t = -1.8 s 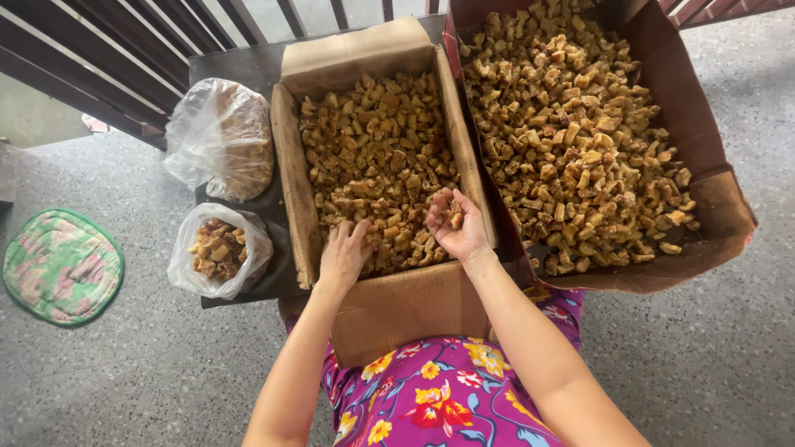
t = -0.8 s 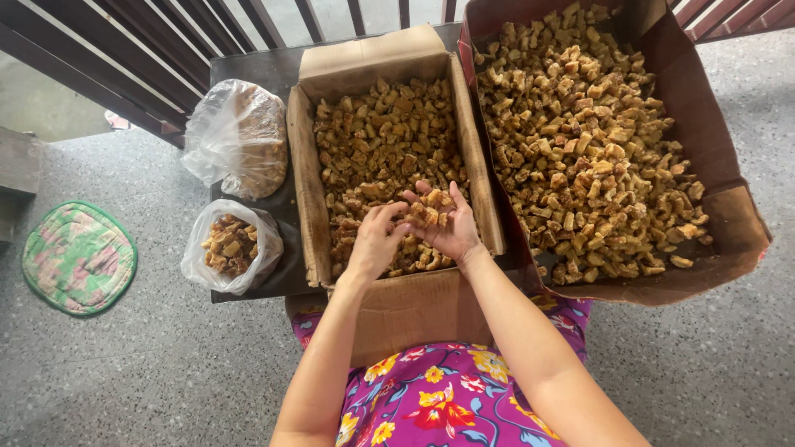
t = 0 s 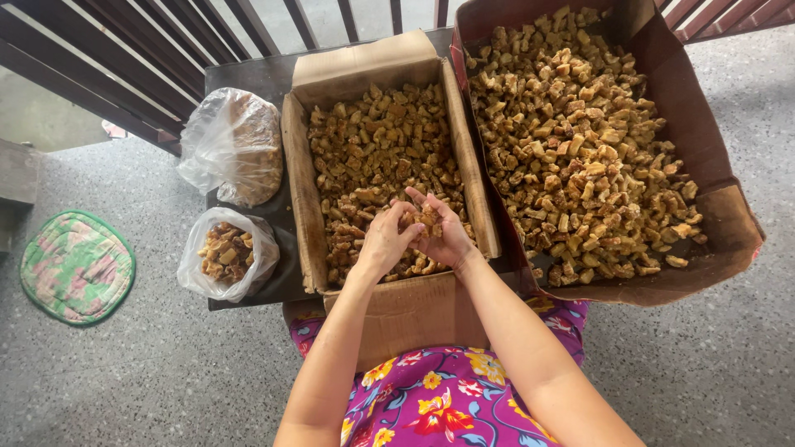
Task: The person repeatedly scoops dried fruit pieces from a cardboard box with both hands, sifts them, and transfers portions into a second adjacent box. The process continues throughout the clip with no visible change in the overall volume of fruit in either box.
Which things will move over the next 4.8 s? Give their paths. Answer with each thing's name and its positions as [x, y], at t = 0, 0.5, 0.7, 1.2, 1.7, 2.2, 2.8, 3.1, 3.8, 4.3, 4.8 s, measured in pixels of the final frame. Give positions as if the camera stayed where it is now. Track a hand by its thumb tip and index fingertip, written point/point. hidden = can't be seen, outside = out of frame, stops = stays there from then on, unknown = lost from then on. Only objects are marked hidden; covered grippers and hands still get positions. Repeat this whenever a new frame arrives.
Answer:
handful of dried fruit pieces: [424, 221] [411, 230] [413, 228] [414, 229] [424, 216] [442, 213] [429, 214] [443, 218] [434, 210] [422, 230] [413, 228]
left hand: [421, 226]/[412, 210] [410, 218]/[400, 203] [411, 219]/[395, 211] [389, 205]/[397, 209] [403, 206]/[408, 191] [370, 237]/[353, 212] [388, 227]/[387, 214] [427, 219]/[452, 195] [377, 272]/[361, 242] [419, 221]/[411, 198] [398, 217]/[399, 197]
right hand: [432, 197]/[408, 192] [415, 212]/[406, 208] [418, 209]/[411, 205] [417, 209]/[405, 206] [451, 189]/[415, 193] [464, 189]/[444, 190] [459, 186]/[425, 185] [461, 184]/[423, 185] [456, 190]/[429, 184] [432, 195]/[402, 206] [423, 202]/[403, 212]

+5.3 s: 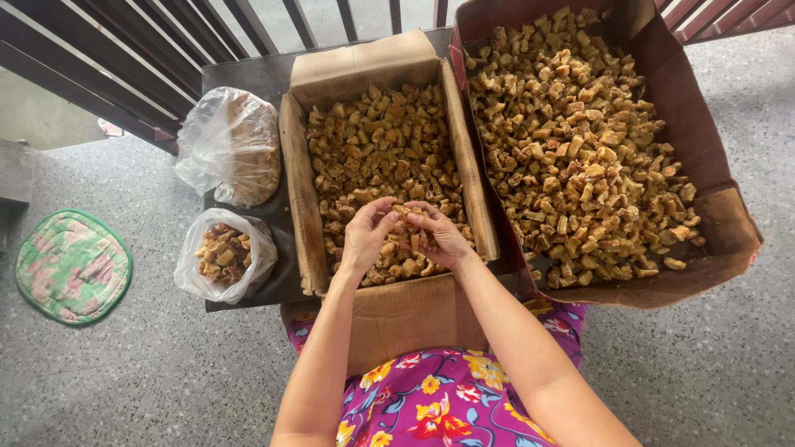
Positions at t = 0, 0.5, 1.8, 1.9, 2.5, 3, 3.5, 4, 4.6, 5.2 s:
handful of dried fruit pieces: [411, 232] [410, 233] [512, 171] hidden hidden hidden hidden hidden hidden hidden
small dried fruit piece: hidden hidden [389, 214] [391, 216] [402, 218] [404, 220] [410, 224] [409, 223] [404, 221] [410, 224]
left hand: [392, 216]/[391, 201] [386, 220]/[392, 198] [376, 211]/[387, 213] [377, 213]/[387, 215] [387, 220]/[389, 211] [399, 222]/[395, 218] [403, 223]/[402, 216] [405, 219]/[404, 227] [398, 227]/[398, 213] [382, 233]/[383, 216]
right hand: [413, 214]/[407, 207] [409, 215]/[401, 212] [528, 139]/[511, 144] [540, 126]/[571, 114] [415, 220]/[402, 224] [417, 220]/[406, 224] [421, 220]/[407, 229] [416, 225]/[409, 234] [420, 228]/[414, 219] [423, 229]/[421, 217]

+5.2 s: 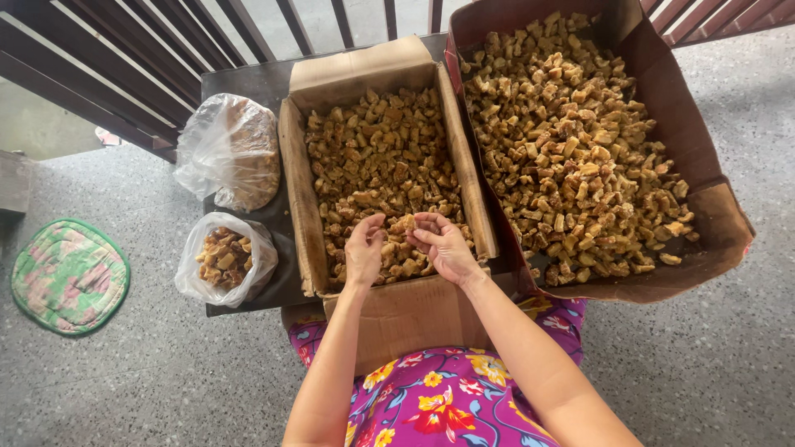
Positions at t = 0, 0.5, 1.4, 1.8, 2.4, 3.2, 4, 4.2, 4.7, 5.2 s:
left hand: [379, 234]/[381, 216] [407, 243]/[391, 214] [391, 214]/[391, 187] [366, 210]/[346, 185] [363, 229]/[357, 220] [418, 167]/[424, 168] [379, 248]/[371, 227] [373, 231]/[368, 210] [401, 210]/[408, 183] [400, 203]/[402, 180]
right hand: [420, 228]/[418, 216] [526, 184]/[504, 179] [436, 193]/[406, 198] [438, 199]/[425, 205] [430, 221]/[411, 191] [456, 189]/[412, 189] [452, 191]/[426, 189] [456, 188]/[419, 185] [445, 193]/[414, 189] [446, 191]/[413, 186]

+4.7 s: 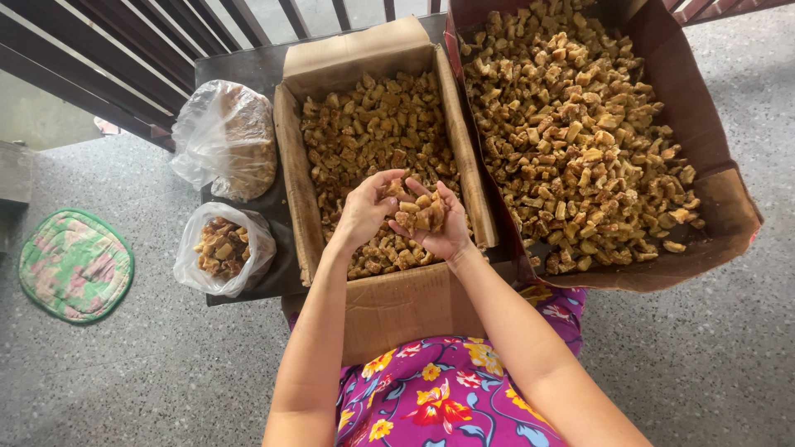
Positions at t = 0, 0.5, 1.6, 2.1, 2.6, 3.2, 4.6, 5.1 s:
handful of dried fruit pieces: [420, 212] [418, 213] [646, 193] hidden hidden hidden hidden hidden
handful of dried fruit pieces: hidden hidden hidden hidden [388, 231] [405, 208] [406, 215] [398, 215]
left hand: [395, 200]/[401, 172] [393, 192]/[395, 169] [396, 255]/[372, 215] [385, 271]/[354, 233] [386, 243]/[377, 214] [367, 198]/[373, 189] [411, 226]/[408, 206] [389, 212]/[389, 205]
right hand: [440, 182]/[408, 178] [441, 180]/[406, 175] [647, 162]/[681, 149] [423, 262]/[433, 230] [394, 245]/[391, 215] [452, 173]/[413, 174] [435, 184]/[400, 185] [411, 196]/[396, 200]

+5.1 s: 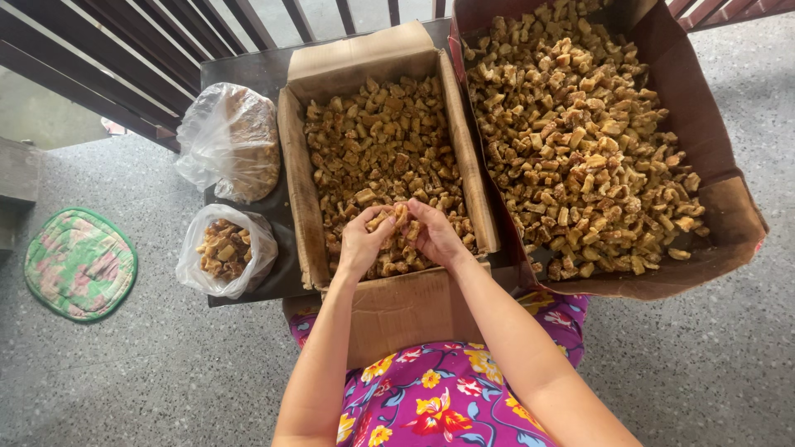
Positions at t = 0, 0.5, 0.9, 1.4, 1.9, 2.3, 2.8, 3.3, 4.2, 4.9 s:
handful of dried fruit pieces: [402, 221] [406, 220] [412, 220] [418, 222] [417, 234] [416, 234] [412, 228] [426, 223] [433, 208] [416, 235]
long dried fruit piece: hidden hidden hidden hidden [409, 192] [416, 203] [365, 192] [204, 247] hidden hidden
left hand: [392, 217]/[394, 210] [388, 213]/[392, 208] [404, 218]/[399, 203] [408, 223]/[410, 212] [403, 198]/[405, 191] [410, 205]/[410, 199] [357, 202]/[361, 193] [214, 241]/[200, 235] [376, 213]/[386, 205] [391, 214]/[393, 213]
right hand: [416, 202]/[400, 205] [417, 205]/[403, 201] [423, 202]/[405, 198] [418, 196]/[410, 206] [434, 193]/[405, 202] [429, 191]/[403, 204] [436, 188]/[402, 200] [447, 186]/[417, 196] [457, 183]/[426, 183] [403, 214]/[393, 211]

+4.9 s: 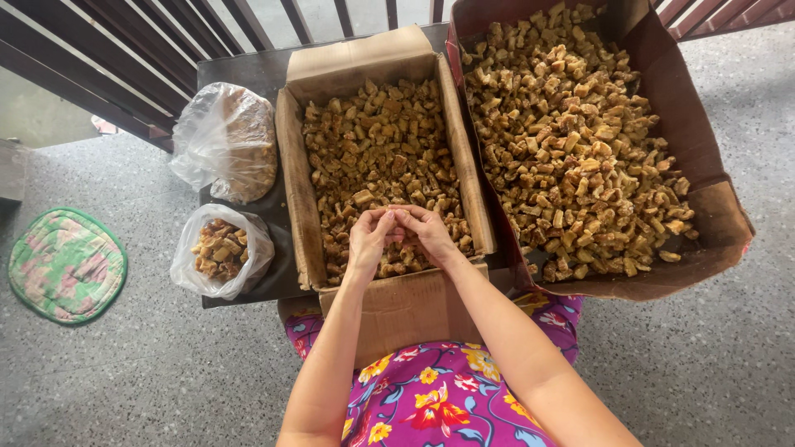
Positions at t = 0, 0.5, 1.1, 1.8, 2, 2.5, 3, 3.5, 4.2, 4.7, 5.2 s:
handful of dried fruit pieces: [414, 233] [424, 221] [430, 224] hidden hidden hidden hidden hidden hidden hidden hidden
handful of dried fruit pieces: hidden hidden hidden hidden hidden hidden [447, 211] [427, 219] [442, 202] [448, 203] [438, 204]
left hand: [389, 212]/[391, 211] [400, 212]/[397, 189] [378, 228]/[356, 207] [392, 250]/[380, 214] [391, 249]/[382, 219] [392, 238]/[388, 207] [403, 243]/[389, 222] [387, 202]/[391, 192] [386, 213]/[385, 199] [375, 255]/[383, 233] [405, 208]/[414, 175]
right hand: [401, 212]/[391, 210] [430, 192]/[408, 195] [429, 208]/[420, 199] [639, 59]/[622, 82] [494, 141]/[492, 131] [433, 231]/[415, 212] [453, 195]/[431, 192] [448, 179]/[411, 181] [458, 179]/[432, 170] [461, 180]/[443, 171] [462, 180]/[427, 172]

